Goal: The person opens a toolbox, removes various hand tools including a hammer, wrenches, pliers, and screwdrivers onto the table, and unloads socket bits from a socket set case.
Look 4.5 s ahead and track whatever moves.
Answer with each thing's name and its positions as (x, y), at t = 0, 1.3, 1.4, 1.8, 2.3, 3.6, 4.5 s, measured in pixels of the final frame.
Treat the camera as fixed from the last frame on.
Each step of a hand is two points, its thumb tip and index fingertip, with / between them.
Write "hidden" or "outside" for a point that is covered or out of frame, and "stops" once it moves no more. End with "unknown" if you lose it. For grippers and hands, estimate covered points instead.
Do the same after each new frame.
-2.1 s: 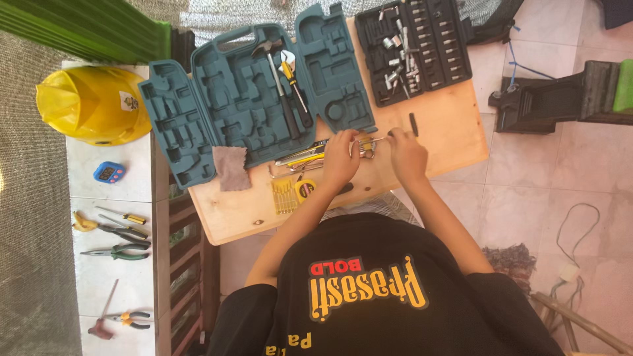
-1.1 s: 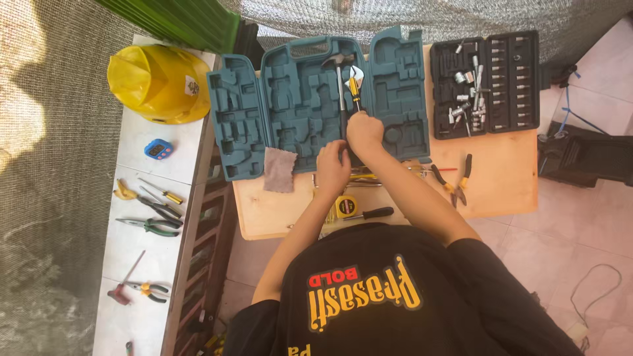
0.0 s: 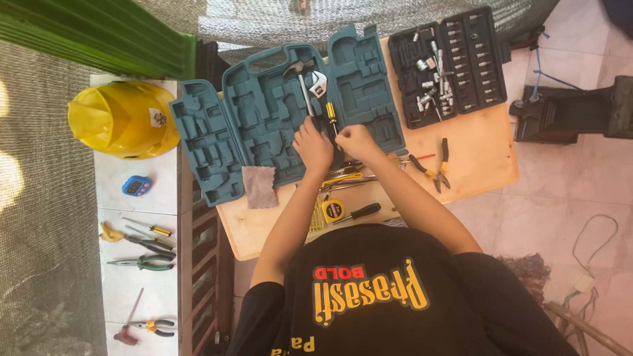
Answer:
claw hammer with black grip: (308, 102) (416, 141) (427, 152) (436, 176) (427, 177) (419, 179) (383, 206)
screwdriver with yellow and black handle: (333, 122) (462, 119) stops
pliers with black and yellow handles: (436, 172) (436, 172) (436, 172) (436, 172) (436, 172) (444, 144) (397, 178)
left hand: (325, 133)/(310, 116) (391, 171)/(399, 149) (398, 181)/(408, 160) (413, 190)/(421, 180) (399, 186)/(410, 180) (399, 184)/(413, 179) (339, 174)/(341, 165)
right hand: (338, 138)/(340, 140) (465, 128)/(444, 124) (475, 133)/(457, 126) (468, 164)/(465, 165) (459, 165)/(466, 165) (442, 155)/(448, 136) (321, 136)/(320, 119)

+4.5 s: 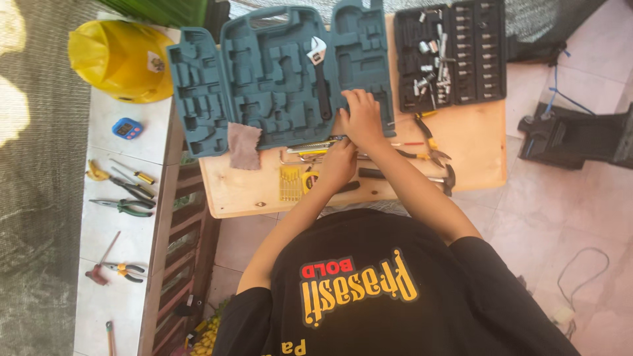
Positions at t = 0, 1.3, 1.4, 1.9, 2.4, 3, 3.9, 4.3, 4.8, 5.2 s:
adjustable wrench with black handle: (320, 79) (306, 106) (305, 105) (297, 101) (318, 92) (447, 114) (542, 158) outside stops
left hand: (354, 154)/(358, 145) (315, 147)/(319, 117) (314, 148)/(317, 116) (314, 145)/(318, 111) (323, 138)/(325, 110) (342, 123)/(337, 95) (452, 124)/(456, 111) (459, 114)/(465, 106) (455, 111)/(459, 104) (458, 119)/(461, 115)
right hand: (343, 112)/(344, 94) (296, 79)/(298, 57) (296, 78)/(297, 57) (292, 81)/(295, 54) (344, 84)/(350, 69) (463, 104)/(464, 103) (474, 149)/(476, 148) (498, 132)/(497, 129) (485, 84)/(501, 58) (495, 97)/(505, 79)

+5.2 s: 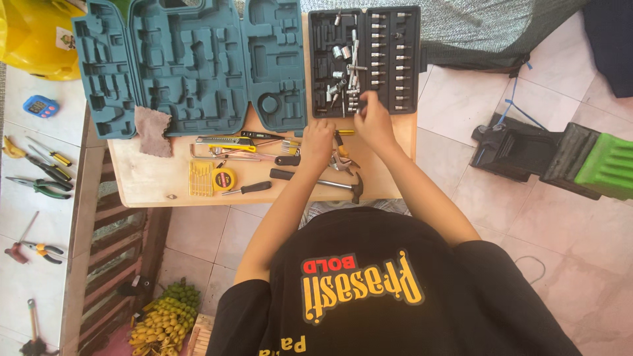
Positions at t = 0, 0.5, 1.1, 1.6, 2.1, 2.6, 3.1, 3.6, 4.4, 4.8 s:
left hand: (326, 133)/(330, 129) (326, 154)/(330, 148) (330, 124)/(332, 117) (332, 120)/(331, 112) (334, 117)/(334, 116) (330, 118)/(332, 113) (331, 146)/(328, 134) (334, 137)/(330, 125) (330, 115)/(335, 107) (327, 126)/(327, 115)
right hand: (359, 113)/(365, 97) (342, 112)/(351, 120) (350, 118)/(352, 108) (339, 103)/(338, 88) (349, 103)/(348, 97) (345, 115)/(345, 108) (343, 101)/(344, 95) (347, 122)/(347, 120) (340, 113)/(341, 108) (348, 125)/(346, 118)

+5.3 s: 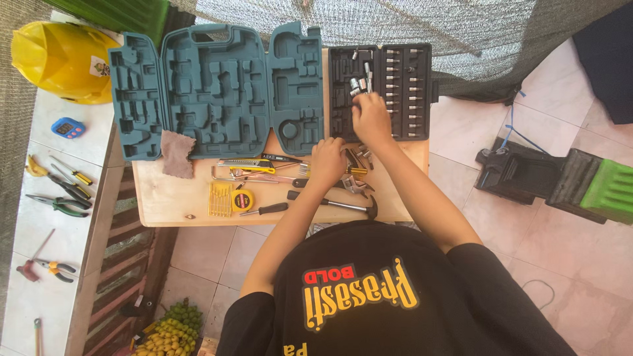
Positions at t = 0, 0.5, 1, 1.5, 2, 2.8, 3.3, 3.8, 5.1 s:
bunch of chrome socket extension bars: (369, 83) (369, 83) (369, 83) (369, 83) (369, 83) (369, 83) (369, 83) (356, 64) (333, 114)
handful of chrome sockets: (358, 87) (341, 62) hidden hidden hidden hidden hidden hidden hidden
left hand: (343, 152)/(344, 145) (336, 125)/(336, 116) (344, 77)/(335, 59) (345, 62)/(337, 51) (339, 63)/(330, 50) (345, 50)/(342, 49) (341, 49)/(332, 35) (342, 66)/(344, 53) (336, 133)/(336, 120)
right hand: (354, 108)/(356, 102) (338, 71)/(340, 51) (365, 53)/(369, 47) (371, 62)/(370, 54) (352, 56)/(353, 40) (352, 54)/(355, 42) (350, 51)/(349, 36) (365, 54)/(364, 54) (344, 141)/(342, 120)

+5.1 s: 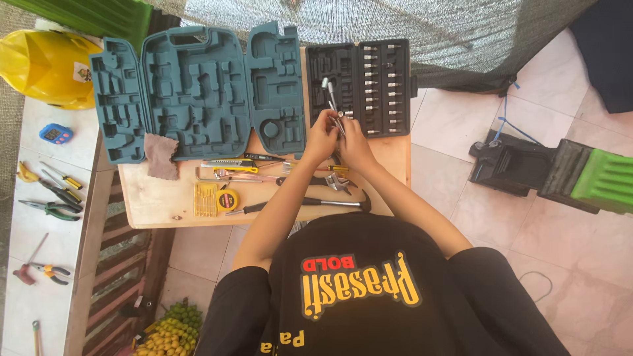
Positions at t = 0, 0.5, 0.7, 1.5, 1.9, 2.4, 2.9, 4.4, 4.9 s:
bunch of chrome socket extension bars: (334, 107) (317, 136) (317, 141) (314, 136) stops
handful of chrome sockets: hidden (343, 116) (342, 115) (340, 118) (333, 149) (342, 144) stops
left hand: (336, 128)/(335, 116) (326, 154)/(328, 145) (324, 157)/(323, 150) (329, 99)/(335, 80) (332, 117)/(332, 109) (336, 151)/(332, 143) (339, 152)/(332, 142) (336, 155)/(335, 141) (338, 163)/(338, 146)
right hand: (344, 135)/(341, 115) (332, 167)/(327, 152) (336, 142)/(330, 129) (339, 138)/(333, 127) (335, 164)/(330, 154) (354, 131)/(350, 111) (357, 130)/(355, 124) (371, 129)/(381, 124) (375, 122)/(385, 123)

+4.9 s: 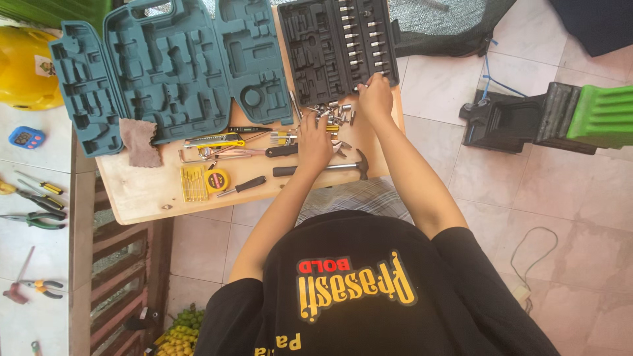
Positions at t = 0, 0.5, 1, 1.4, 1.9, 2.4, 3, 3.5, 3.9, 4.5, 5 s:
handful of chrome socket bits: (376, 42) (376, 42) (376, 42) (364, 3) outside outside (373, 46) (369, 47) (366, 41) (371, 49) (356, 67)
left hand: (328, 133)/(325, 115) (332, 135)/(329, 117) (355, 110)/(352, 90) (370, 74)/(363, 56) (373, 62)/(363, 41) (370, 59)/(360, 37) (333, 88)/(331, 78) (343, 88)/(339, 80) (364, 83)/(356, 70) (364, 83)/(355, 67) (336, 77)/(337, 70)
right hand: (360, 86)/(370, 85) (360, 117)/(363, 116) (383, 74)/(384, 68) (354, 23)/(352, 9) (377, 3)/outside (373, 1)/(378, 3) (344, 118)/(338, 113) (367, 44)/(367, 19) (362, 36)/(366, 26) (373, 48)/(377, 49) (356, 67)/(362, 64)

